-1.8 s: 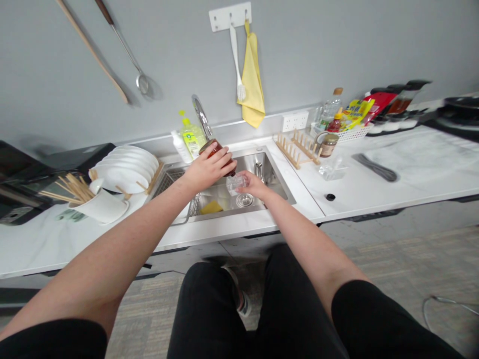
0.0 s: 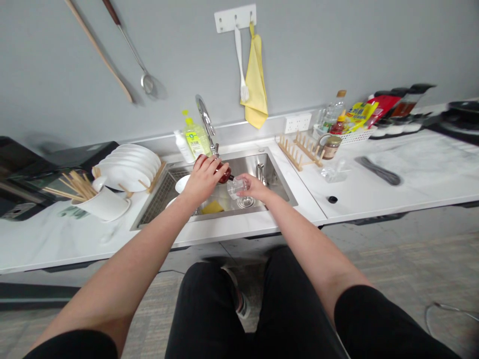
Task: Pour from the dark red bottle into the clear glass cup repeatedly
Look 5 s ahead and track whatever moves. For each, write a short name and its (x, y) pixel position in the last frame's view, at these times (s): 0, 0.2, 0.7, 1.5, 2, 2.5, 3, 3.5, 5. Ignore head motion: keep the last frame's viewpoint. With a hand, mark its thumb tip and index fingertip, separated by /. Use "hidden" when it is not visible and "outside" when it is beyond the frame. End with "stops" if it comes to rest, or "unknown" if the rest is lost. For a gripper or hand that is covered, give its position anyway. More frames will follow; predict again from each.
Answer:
dark red bottle: (215, 169) (215, 177) (203, 189) (201, 193) (186, 223) (190, 225) (189, 215) stops
clear square glass container: (238, 187) (238, 189) (238, 186) (247, 200) (254, 218) stops
small clear lid: (107, 236) (107, 236) (107, 236) (107, 236) (107, 236) (107, 236) (107, 236) hidden (256, 206)
left hand: (217, 179)/(231, 165) (215, 183)/(223, 167) (214, 193)/(199, 179) (213, 197)/(199, 182) (200, 225)/(187, 205) (205, 233)/(194, 209) (189, 236)/(176, 208) (116, 236)/(102, 239) (255, 209)/(257, 206)
right hand: (236, 196)/(237, 181) (236, 196)/(237, 181) (237, 195)/(238, 180) (245, 211)/(250, 192) (254, 232)/(255, 210) (253, 231)/(251, 204) stops

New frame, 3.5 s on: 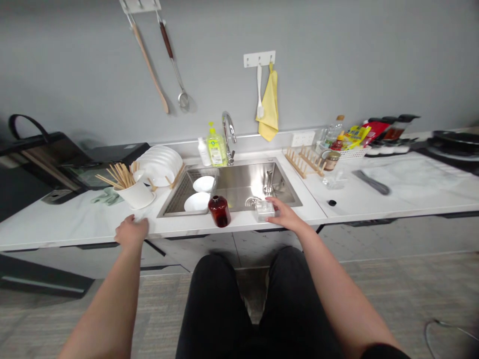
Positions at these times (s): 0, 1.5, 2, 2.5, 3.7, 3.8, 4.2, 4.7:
left hand: (149, 220)/(138, 220) (270, 201)/(271, 200) (266, 205)/(272, 207) (270, 207)/(268, 205) (273, 209)/(270, 204) (270, 211)/(272, 206) (270, 210)/(270, 202) (268, 213)/(276, 210)

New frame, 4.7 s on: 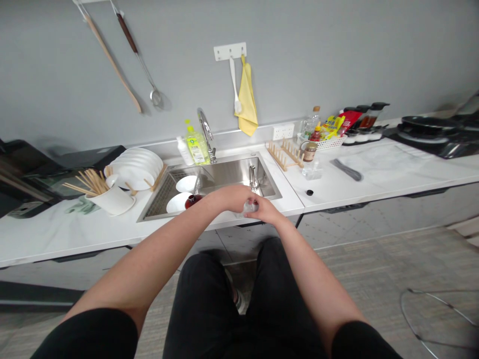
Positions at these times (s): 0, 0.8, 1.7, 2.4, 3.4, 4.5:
clear square glass container: (248, 208) (244, 209) (304, 183) (315, 179) (311, 182) (311, 182)
small black bottle cap: (309, 191) (309, 191) (309, 191) (309, 191) (309, 191) (214, 210)
small clear lid: hidden hidden (313, 167) (325, 169) (327, 172) hidden
left hand: (244, 208)/(252, 204) (243, 203)/(244, 202) (252, 208)/(250, 199) (251, 205)/(247, 196) (252, 205)/(247, 197) (216, 214)/(218, 207)
right hand: (244, 216)/(246, 201) (244, 216)/(244, 200) (303, 190)/(317, 181) (314, 183)/(332, 180) (315, 182)/(329, 179) (213, 208)/(215, 208)

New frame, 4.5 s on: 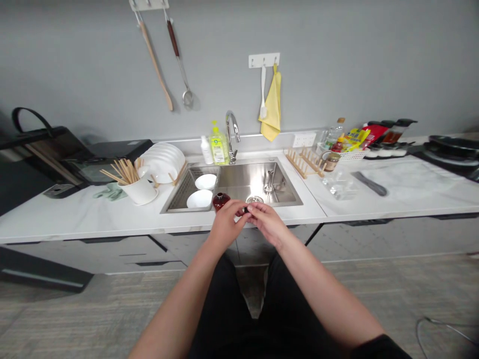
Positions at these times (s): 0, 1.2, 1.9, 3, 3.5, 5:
dark red bottle: (221, 202) (223, 206) (224, 206) (291, 203) (336, 192) (335, 190)
small black bottle cap: (245, 209) (221, 194) (222, 196) (295, 190) (344, 180) (342, 179)
left hand: (248, 214)/(251, 207) (225, 195)/(219, 197) (224, 199)/(227, 197) (219, 200)/(216, 198) (218, 201)/(213, 197) (219, 205)/(216, 200)
right hand: (249, 207)/(247, 208) (216, 218)/(221, 199) (216, 218)/(221, 199) (281, 207)/(294, 194) (324, 194)/(343, 191) (326, 189)/(354, 182)

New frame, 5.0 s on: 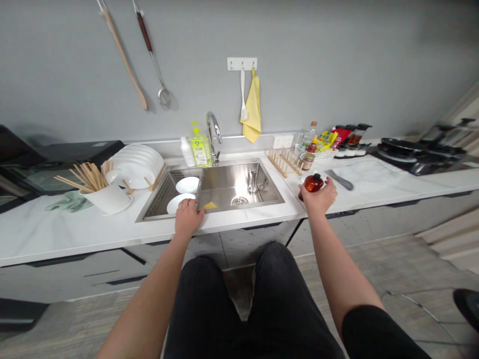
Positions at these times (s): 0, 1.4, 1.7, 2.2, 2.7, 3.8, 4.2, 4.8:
dark red bottle: (311, 186) (245, 202) (245, 202) (244, 202) (245, 202) (244, 201) (244, 202) (242, 205)
small black bottle cap: (317, 177) (244, 189) hidden hidden hidden (242, 176) (216, 200) (223, 194)
left hand: (202, 208)/(198, 204) (245, 191)/(243, 191) (251, 190)/(241, 190) (250, 189)/(239, 191) (253, 185)/(238, 187) (248, 176)/(239, 182) (221, 201)/(215, 199) (227, 196)/(223, 194)
right hand: (304, 186)/(327, 179) (239, 213)/(242, 190) (239, 212)/(242, 191) (239, 211)/(242, 191) (238, 211)/(242, 190) (238, 212)/(242, 190) (238, 213)/(241, 193) (237, 219)/(237, 198)

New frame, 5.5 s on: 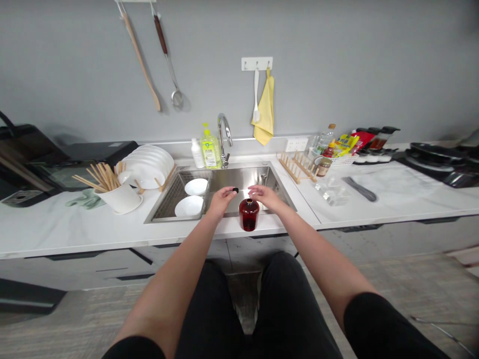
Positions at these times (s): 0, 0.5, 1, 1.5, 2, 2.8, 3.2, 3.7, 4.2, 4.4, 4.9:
dark red bottle: (249, 214) (249, 214) (249, 214) (249, 214) (249, 214) (228, 213) stops
clear square glass container: (335, 197) (335, 197) (335, 197) (335, 197) (335, 197) (335, 197) (335, 197) (339, 196) (314, 204) (287, 221) (266, 249)
small black bottle cap: (236, 189) (243, 182) (287, 188) (311, 195) stops
small clear lid: hidden hidden hidden hidden hidden hidden hidden hidden (317, 195) (290, 214) (264, 236)
left hand: (238, 193)/(236, 190) (244, 185)/(245, 182) (224, 205)/(222, 200) (220, 206)/(221, 202) (227, 212)/(225, 195) (236, 225)/(223, 205) (225, 224)/(215, 202) (201, 204)/(201, 204) (196, 206)/(196, 203) (206, 213)/(206, 208) (269, 241)/(281, 236)
right hand: (248, 197)/(248, 190) (242, 187)/(242, 182) (286, 191)/(287, 190) (309, 196)/(311, 195) (297, 199)/(295, 195) (259, 210)/(256, 209) (292, 207)/(293, 204) (326, 196)/(355, 192) (309, 210)/(320, 199) (287, 231)/(291, 210) (277, 262)/(258, 227)

